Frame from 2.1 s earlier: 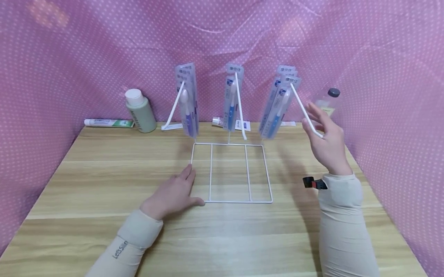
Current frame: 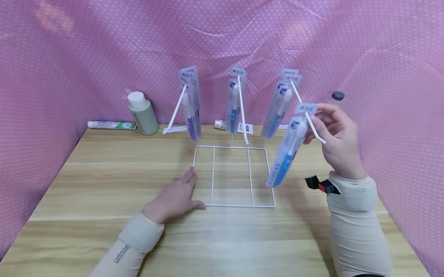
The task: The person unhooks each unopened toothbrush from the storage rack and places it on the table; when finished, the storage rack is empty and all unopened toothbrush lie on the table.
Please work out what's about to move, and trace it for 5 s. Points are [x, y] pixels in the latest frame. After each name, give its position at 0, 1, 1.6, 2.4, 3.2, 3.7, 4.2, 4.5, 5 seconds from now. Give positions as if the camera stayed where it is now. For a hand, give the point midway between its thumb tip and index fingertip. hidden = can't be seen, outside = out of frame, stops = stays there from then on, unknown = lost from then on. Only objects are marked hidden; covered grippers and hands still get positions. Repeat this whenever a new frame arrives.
packaged blue toothbrush: [291, 146] [306, 167] [324, 179] [295, 171] [293, 174] stops
right hand: [306, 114] [318, 133] [339, 139] [290, 139] [285, 146] [287, 144] [303, 99] [308, 78] [293, 83]

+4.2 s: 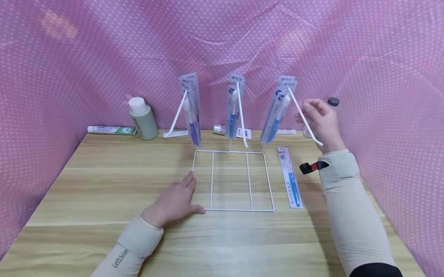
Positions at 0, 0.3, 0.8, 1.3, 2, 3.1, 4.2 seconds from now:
packaged blue toothbrush: [278, 112] [278, 112] [277, 114] [283, 132] [301, 171] [321, 166] [303, 176]
right hand: [299, 104] [304, 84] [289, 88] [296, 102] [312, 136] [321, 124] [293, 148]

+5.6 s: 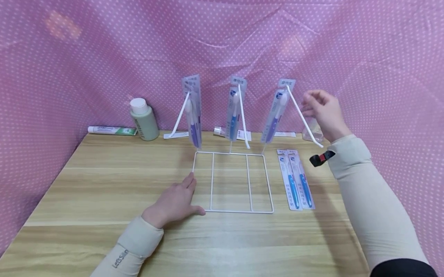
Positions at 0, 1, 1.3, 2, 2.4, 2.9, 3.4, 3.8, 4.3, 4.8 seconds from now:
packaged purple toothbrush: [277, 112] [277, 113] [277, 120] [289, 151] [298, 168] [305, 178] [314, 183] [334, 185] [349, 188] [337, 176]
right hand: [298, 97] [287, 83] [290, 92] [302, 116] [308, 129] [315, 139] [328, 143] [350, 144] [355, 140] [335, 137]

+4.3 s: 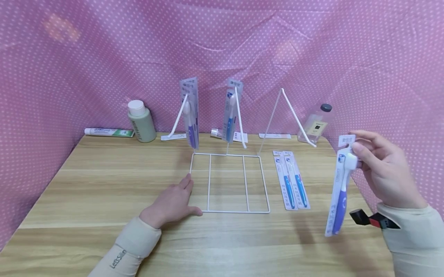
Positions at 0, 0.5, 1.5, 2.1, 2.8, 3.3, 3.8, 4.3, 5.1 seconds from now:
packaged purple toothbrush: [341, 186] [331, 175] [309, 179] [308, 180] hidden hidden hidden hidden [308, 180]
packaged blue toothbrush: [232, 111] [232, 111] [232, 111] [232, 111] [232, 111] [232, 111] [229, 114] [230, 126] [234, 170]
right hand: [347, 140] [328, 138] [299, 153] [298, 153] [255, 122] [242, 81] [232, 87] [235, 100] [239, 133]

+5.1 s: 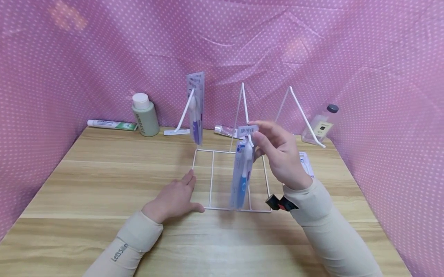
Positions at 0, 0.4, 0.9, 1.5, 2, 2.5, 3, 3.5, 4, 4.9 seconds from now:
packaged blue toothbrush: [243, 168] [247, 177] [264, 196] [336, 177] [338, 177] [327, 180] [325, 180] stops
right hand: [247, 131] [250, 140] [264, 158] [335, 138] [329, 146] [319, 154] [313, 154] [314, 147] [303, 154] [254, 197]

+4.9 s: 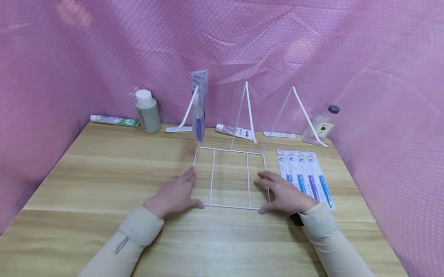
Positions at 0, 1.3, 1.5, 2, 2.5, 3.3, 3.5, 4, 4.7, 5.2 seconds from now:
packaged purple toothbrush: [199, 110] [199, 110] [200, 110] [199, 112] [198, 121] [181, 156] [178, 162] [178, 166] [161, 157] [165, 162]
left hand: [197, 188] [187, 81] [189, 77] [190, 83] [188, 88] [173, 120] [169, 124] [169, 125] [157, 111] [164, 127]

